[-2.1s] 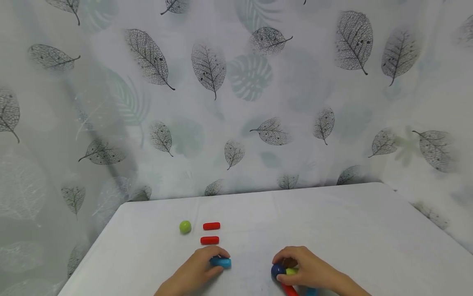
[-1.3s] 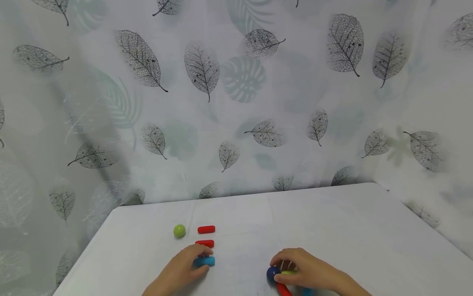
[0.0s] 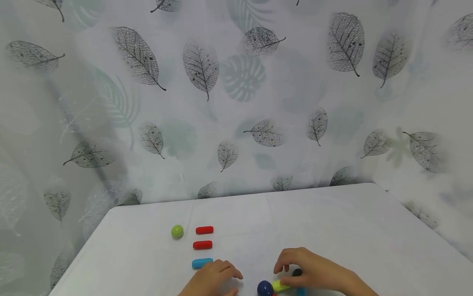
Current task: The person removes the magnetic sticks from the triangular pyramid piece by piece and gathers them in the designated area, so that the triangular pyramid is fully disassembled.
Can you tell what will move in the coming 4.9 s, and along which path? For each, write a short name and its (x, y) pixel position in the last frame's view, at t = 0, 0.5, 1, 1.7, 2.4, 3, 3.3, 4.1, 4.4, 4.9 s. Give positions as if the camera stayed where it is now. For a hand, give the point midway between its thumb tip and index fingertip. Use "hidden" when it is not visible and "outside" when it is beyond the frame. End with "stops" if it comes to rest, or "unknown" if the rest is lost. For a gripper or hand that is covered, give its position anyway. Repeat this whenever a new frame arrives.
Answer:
dark blue magnetic ball: (265, 289) (263, 291) (261, 292) (254, 291) (252, 291) (246, 290) (233, 274) (193, 247) (185, 246) (175, 246)
dark blue magnetic ball: (297, 274) hidden hidden hidden (280, 255) stops
lime green magnetic stick: (281, 285) (281, 283) (279, 286) (271, 273) (265, 264) stops
light blue magnetic stick: (301, 292) hidden hidden (290, 275) (286, 269) stops
left hand: (243, 285) (266, 294) (266, 294) (259, 293) (260, 292) (254, 292) (240, 275) (201, 246) (192, 245) (182, 246)
right hand: (280, 280) (273, 290) (269, 293) (267, 277) outside stops

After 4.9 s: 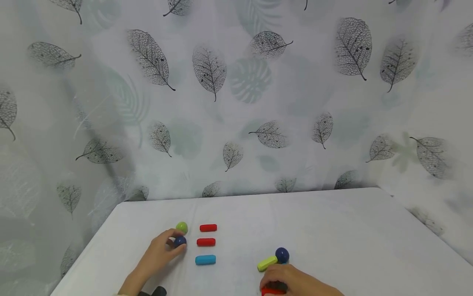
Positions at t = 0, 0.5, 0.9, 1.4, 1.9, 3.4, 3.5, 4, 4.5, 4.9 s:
dark blue magnetic ball: (282, 255) (282, 255) (282, 255) (282, 254) (282, 254) (275, 265) (274, 266) (271, 272) (266, 280) (263, 289)
lime green magnetic stick: (267, 263) (267, 263) (267, 263) (267, 263) (267, 263) (258, 271) (257, 272) (254, 279) (248, 288) (252, 294)
light blue magnetic stick: (288, 266) (288, 266) (288, 266) (288, 266) (288, 266) (288, 288) (288, 290) (287, 292) (282, 294) (277, 295)
left hand: (187, 242) (184, 241) (183, 241) (184, 234) (184, 242) (220, 251) (225, 255) (245, 281) (251, 292) outside
right hand: outside outside (265, 295) (269, 266) (279, 255) (272, 265) (272, 267) (269, 272) (264, 281) (262, 290)

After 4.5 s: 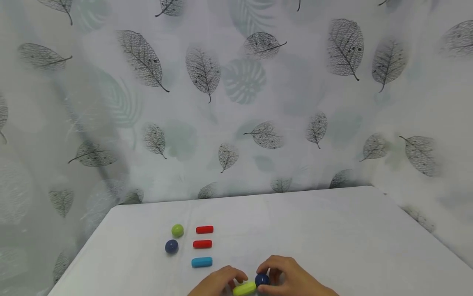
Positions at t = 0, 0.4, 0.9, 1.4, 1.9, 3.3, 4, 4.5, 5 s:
dark blue magnetic ball: (262, 280) (259, 289) (258, 290) (259, 288) (259, 288) (250, 293) (237, 290) (199, 274) (174, 263)
lime green magnetic stick: (245, 289) (248, 295) (242, 295) (226, 292) (204, 280) (197, 282) stops
light blue magnetic stick: (277, 294) (273, 295) outside hidden hidden (271, 295) (271, 295) hidden hidden
left hand: (247, 293) outside outside (235, 295) (211, 284) (256, 294) (244, 292) (207, 277) (180, 267)
right hand: (260, 282) (258, 291) (258, 292) (257, 288) (257, 288) (256, 293) (259, 292) (267, 294) (268, 295)

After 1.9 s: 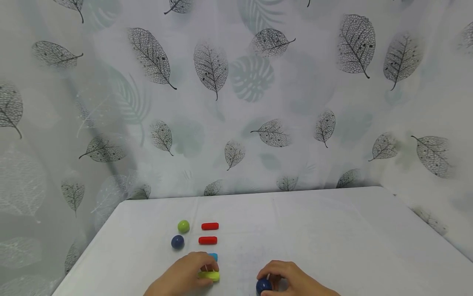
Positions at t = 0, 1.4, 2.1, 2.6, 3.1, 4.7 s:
dark blue magnetic ball: (264, 286) (255, 290) (242, 287) (205, 270) (180, 259) (173, 261)
left hand: (216, 280) (261, 291) (249, 290) (212, 273) (186, 262) (181, 265)
right hand: (262, 286) (261, 290) (264, 290) (272, 292) (273, 293) unknown

